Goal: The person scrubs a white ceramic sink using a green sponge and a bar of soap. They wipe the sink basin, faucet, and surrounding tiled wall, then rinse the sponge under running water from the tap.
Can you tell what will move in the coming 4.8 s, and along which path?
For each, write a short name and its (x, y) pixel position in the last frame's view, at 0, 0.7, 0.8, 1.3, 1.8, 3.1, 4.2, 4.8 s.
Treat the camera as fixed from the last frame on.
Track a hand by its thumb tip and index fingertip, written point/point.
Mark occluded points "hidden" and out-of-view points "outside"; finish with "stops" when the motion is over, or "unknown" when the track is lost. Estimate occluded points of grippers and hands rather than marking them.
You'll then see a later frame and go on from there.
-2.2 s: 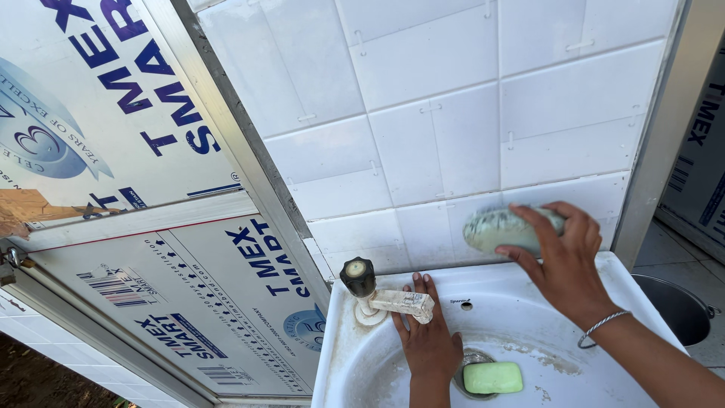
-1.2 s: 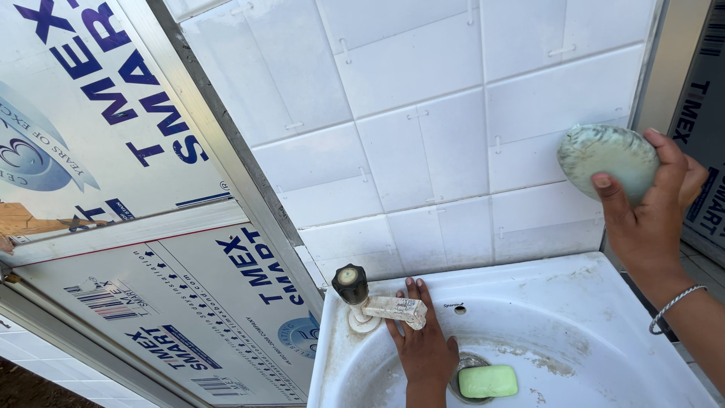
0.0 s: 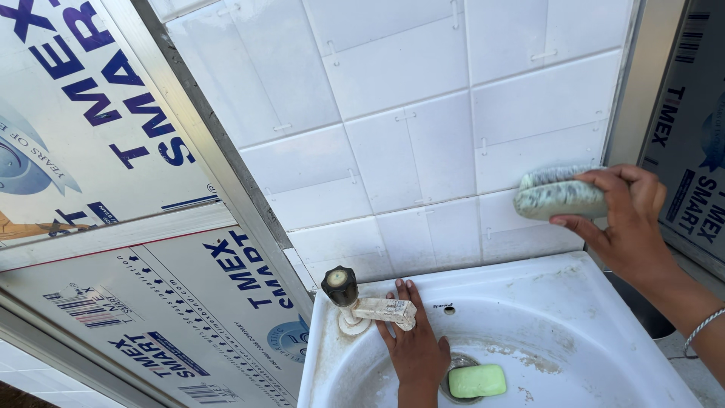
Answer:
grey-green oval scrub brush: (562, 197) (445, 272) (447, 272) (557, 255) (444, 270) (547, 255) (522, 394) (518, 395)
right hand: (555, 228)/(580, 179) (440, 291)/(441, 251) (441, 291)/(443, 252) (547, 280)/(553, 243) (438, 288)/(442, 251) (540, 276)/(544, 241) outside/(501, 376) outside/(500, 379)

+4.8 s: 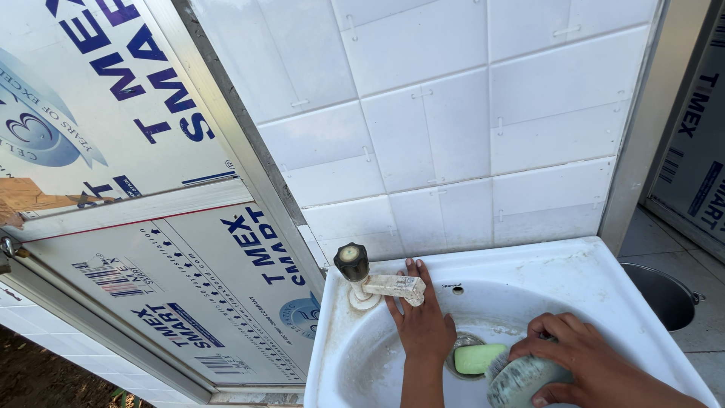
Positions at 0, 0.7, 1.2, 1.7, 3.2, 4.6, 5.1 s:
grey-green oval scrub brush: (526, 380) (529, 381) (527, 383) (519, 381) (531, 388) (518, 383) (527, 354)
light green soap bar: (480, 359) (480, 359) (487, 357) (482, 348) (571, 277) (567, 271) (567, 271)
left hand: (449, 319)/(415, 265) (478, 326)/(473, 304) (484, 380)/(477, 349) (481, 379)/(472, 341) (564, 296)/(562, 255) (465, 326)/(464, 330) (539, 391)/(510, 326)
right hand: (531, 405)/(509, 363) (533, 407)/(507, 367) outside/(509, 372) (526, 407)/(501, 359) outside/(502, 357) (523, 399)/(502, 356) (534, 342)/(517, 310)

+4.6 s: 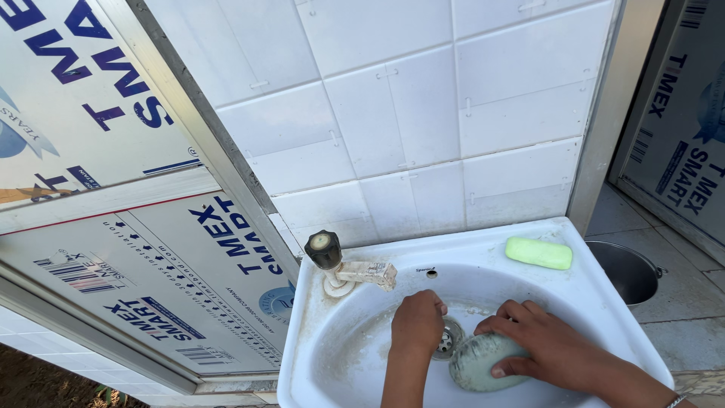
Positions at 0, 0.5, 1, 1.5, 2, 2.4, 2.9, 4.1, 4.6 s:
grey-green oval scrub brush: (489, 360) (500, 331) (448, 312) (454, 331) (467, 349) (424, 343) (388, 339) (329, 310) (321, 281)
left hand: (441, 308)/(440, 311) (511, 367)/(485, 306) (466, 353)/(426, 291) (493, 361)/(426, 321) (411, 325)/(402, 333) (385, 321)/(381, 327) (355, 316)/(341, 295) (365, 314)/(295, 303) (350, 295)/(299, 272)
right hand: (493, 376)/(475, 335) (506, 320)/(490, 290) (509, 324)/(496, 292) (510, 323)/(496, 294) (489, 352)/(475, 318) (434, 377)/(426, 318) (380, 381)/(396, 316) (376, 328)/(358, 299) (374, 330)/(360, 306)

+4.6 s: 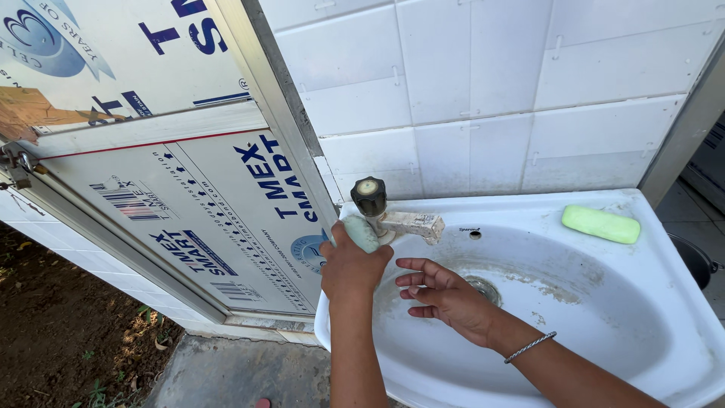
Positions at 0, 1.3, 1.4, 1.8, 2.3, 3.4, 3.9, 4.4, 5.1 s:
grey-green oval scrub brush: (360, 236) (356, 261) (378, 289) (442, 309) (413, 316) (419, 301) (501, 330) (415, 311) (426, 320)
left hand: (389, 254)/(337, 225) (385, 287)/(335, 248) (407, 313)/(355, 270) (438, 300)/(410, 270) (376, 292)/(377, 268) (346, 279)/(348, 262) (374, 281)/(362, 264) (383, 279)/(369, 266) (388, 282)/(374, 267)
right hand: (412, 292)/(398, 267) (428, 290)/(413, 284) (428, 281)/(417, 283) (433, 272)/(433, 286) (405, 313)/(404, 279) (404, 330)/(425, 280) (520, 358)/(485, 307) (425, 349)/(402, 288) (439, 356)/(411, 297)

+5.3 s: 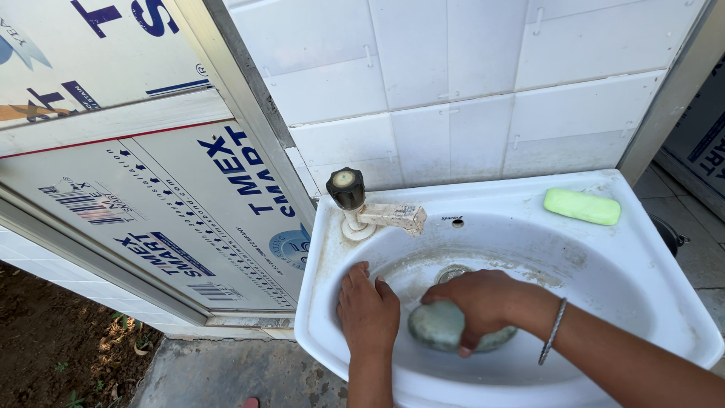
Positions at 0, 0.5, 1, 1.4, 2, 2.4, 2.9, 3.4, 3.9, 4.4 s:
grey-green oval scrub brush: (455, 326) (482, 292) (491, 289) (459, 276) (524, 293) (432, 270) (483, 275) (445, 268) (455, 264) (448, 249)
left hand: (379, 281)/(364, 265) (432, 295)/(413, 275) (470, 260)/(433, 272) (480, 310)/(428, 253) (538, 334)/(510, 262) (470, 295)/(404, 255) (477, 302)/(463, 253) (447, 292)/(402, 253) (464, 284)/(394, 244) (407, 239)/(394, 252)
right hand: (471, 355)/(429, 301) (482, 320)/(480, 269) (502, 270)/(496, 257) (525, 277)/(510, 246) (517, 244)/(507, 235) (494, 257)/(493, 243) (489, 265)/(505, 255) (484, 267)/(489, 269) (477, 253)/(471, 266) (486, 242)/(476, 263)

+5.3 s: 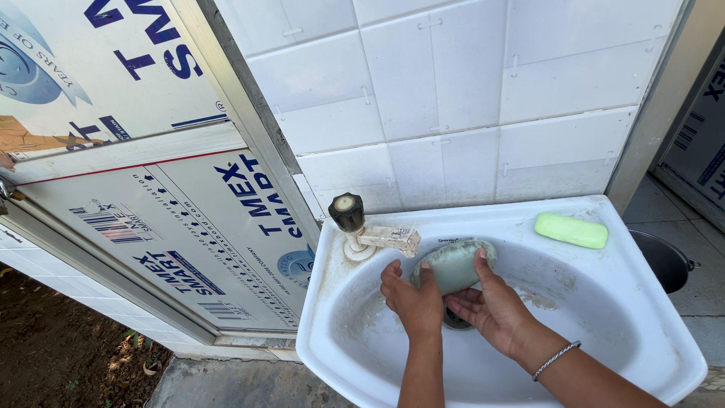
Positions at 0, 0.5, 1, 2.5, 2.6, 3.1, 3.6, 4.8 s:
grey-green oval scrub brush: (453, 266) (446, 282) (444, 279) (448, 261) (431, 266) (459, 274) (431, 273) (489, 289)
left hand: (424, 266)/(396, 262) (408, 276)/(398, 257) (422, 270)/(397, 283) (429, 262)/(394, 250) (418, 266)/(382, 266) (451, 283)/(409, 257) (447, 273)/(384, 294) (473, 267)/(436, 288)
right hand: (483, 254)/(466, 273) (481, 260)/(467, 277) (480, 261)/(469, 279) (490, 253)/(497, 272) (474, 255)/(480, 271) (505, 269)/(491, 273) (469, 265)/(470, 272) (564, 272)/(556, 276)

